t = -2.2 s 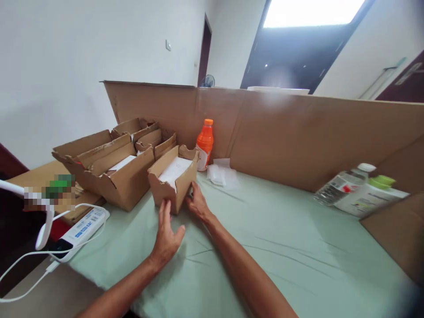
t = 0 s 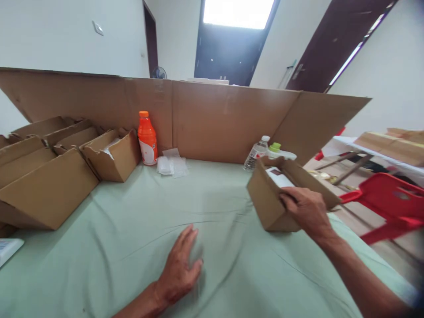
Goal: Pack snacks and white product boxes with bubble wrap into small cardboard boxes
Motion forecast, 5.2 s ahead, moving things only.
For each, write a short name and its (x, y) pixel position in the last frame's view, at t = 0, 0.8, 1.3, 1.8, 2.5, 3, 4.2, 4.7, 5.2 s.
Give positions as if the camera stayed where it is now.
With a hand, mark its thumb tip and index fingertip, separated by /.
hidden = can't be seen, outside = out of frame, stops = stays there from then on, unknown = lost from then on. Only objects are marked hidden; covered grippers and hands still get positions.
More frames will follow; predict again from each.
cardboard box with white product box: (285, 194) (162, 220) (149, 188) (149, 193) (148, 198) (149, 199) (137, 185) stops
clear bubble wrap sheet: (165, 165) (165, 165) (165, 165) (168, 156) (202, 215) (202, 215) (202, 215) (193, 217) (162, 268)
clear bubble wrap strip: hidden hidden hidden (167, 162) (167, 162) (167, 162) (190, 173) (203, 188) (203, 188)
left hand: (196, 261)/(197, 232) (155, 243)/(150, 218) (133, 215)/(130, 204) unknown
right hand: (279, 193)/(276, 194) (222, 234)/(215, 223) (186, 179)/(188, 186) (178, 161)/(175, 160) (230, 223)/(219, 218) (217, 224)/(214, 221) (200, 182)/(198, 183) (190, 236)/(195, 230) (198, 236)/(201, 229)

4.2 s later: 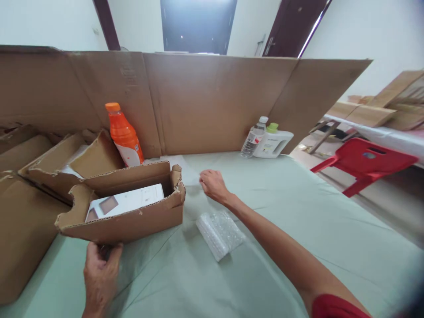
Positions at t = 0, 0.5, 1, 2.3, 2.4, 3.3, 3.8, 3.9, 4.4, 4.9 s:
clear bubble wrap sheet: (220, 233) (213, 244) outside (203, 303) outside outside (209, 290) (210, 289) (217, 278) (211, 283)
clear bubble wrap strip: (187, 173) (206, 188) (206, 188) (196, 203) (195, 219) (199, 230) (200, 226) stops
left hand: (121, 239)/(110, 235) (117, 240)/(99, 229) (170, 291)/(172, 265) outside/(210, 309) outside/(212, 314) outside (191, 257)/(196, 259) (192, 253)/(197, 255) (194, 271)/(199, 250) (190, 274)/(201, 266)
right hand: (201, 182)/(199, 183) (208, 258)/(211, 246) (215, 251)/(215, 240) (208, 223)/(202, 223) (206, 242)/(203, 244) (212, 269)/(198, 259) (219, 259)/(199, 251) (221, 263)/(202, 249) (214, 246)/(206, 235) (217, 283)/(207, 258)

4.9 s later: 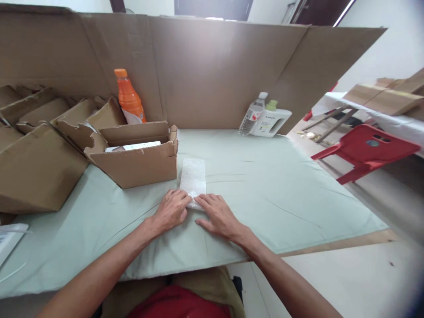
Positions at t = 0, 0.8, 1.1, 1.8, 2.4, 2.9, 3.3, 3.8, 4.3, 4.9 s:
cardboard box with white product box: (136, 155) (136, 155) (136, 155) (136, 155) (136, 155) (136, 155) (136, 155) (132, 151) (123, 151) (115, 150)
clear bubble wrap sheet: (193, 201) (190, 202) (190, 225) (183, 212) (182, 228) (184, 225) (181, 216) (156, 120) (154, 133) (159, 134)
clear bubble wrap strip: (193, 178) (191, 183) (189, 202) (181, 210) (181, 226) (183, 225) (179, 218) (153, 119) (153, 133) (159, 134)
left hand: (181, 207)/(190, 205) (182, 208)/(189, 198) (177, 223)/(185, 210) (179, 227)/(179, 211) (178, 227)/(180, 216) (179, 235)/(185, 224) (172, 220)/(179, 208) (126, 167)/(121, 150) (127, 172)/(123, 157) (127, 173)/(122, 156)
right hand: (201, 214)/(195, 199) (200, 208)/(193, 203) (201, 222)/(193, 215) (192, 221)/(186, 214) (188, 226)/(188, 206) (190, 216)/(189, 210) (192, 208)/(193, 207) (171, 113)/(176, 112) (162, 127)/(167, 126) (176, 127)/(176, 125)

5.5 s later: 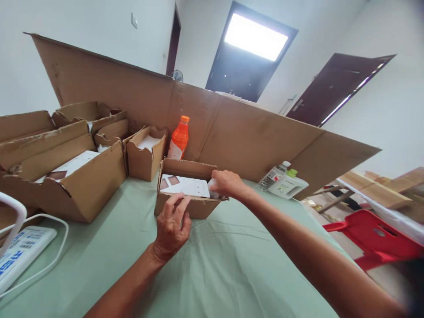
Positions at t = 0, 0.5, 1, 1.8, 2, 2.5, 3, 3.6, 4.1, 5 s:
cardboard box with white product box: (189, 190) (191, 190) (194, 193) (123, 186) (120, 187) (124, 181) stops
clear bubble wrap sheet: (213, 185) (215, 190) (140, 160) (140, 160) (140, 160) (140, 160) hidden hidden hidden (137, 155)
clear bubble wrap strip: (213, 185) (215, 190) (140, 160) (140, 160) (140, 160) (140, 160) hidden hidden hidden (137, 155)
left hand: (184, 211)/(192, 196) (185, 211)/(193, 199) (168, 213)/(158, 191) (134, 245)/(114, 226) (134, 249)/(120, 227) (136, 272)/(144, 253) (137, 241)/(133, 217) (142, 268)/(148, 254) (143, 269)/(151, 256) (159, 208)/(154, 192)
right hand: (215, 187)/(214, 181) (216, 187)/(214, 190) (210, 216)/(209, 206) (142, 217)/(143, 194) (139, 216)/(139, 194) (170, 267)/(161, 249) (169, 266)/(162, 249) (167, 270)/(160, 254) (169, 269)/(162, 252) (142, 149)/(129, 151)

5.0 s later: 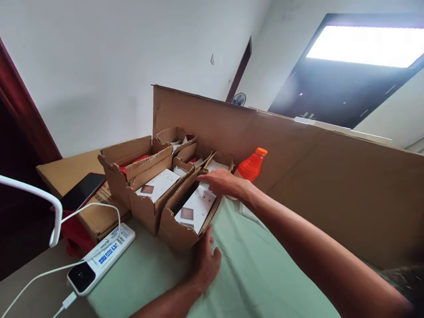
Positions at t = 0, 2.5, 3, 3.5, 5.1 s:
thin bubble wrap piece: hidden (199, 161) (229, 162) (265, 163) (260, 212)
right hand: (211, 182)/(198, 180) (220, 161)/(216, 155) (192, 165)/(190, 167) (287, 167)/(281, 163) (268, 171)/(267, 169)

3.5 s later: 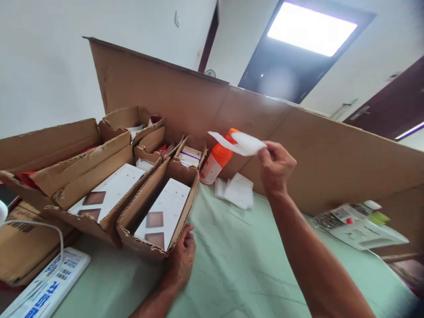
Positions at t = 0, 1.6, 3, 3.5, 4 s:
thin bubble wrap piece: (240, 143) (234, 191) stops
crumpled bubble wrap piece: (136, 131) (136, 131) (136, 131) (134, 127) (248, 154)
right hand: (262, 146)/(255, 142) (243, 152)/(242, 150) (148, 124)/(148, 124) (137, 126)/(135, 127) (260, 164)/(254, 158)

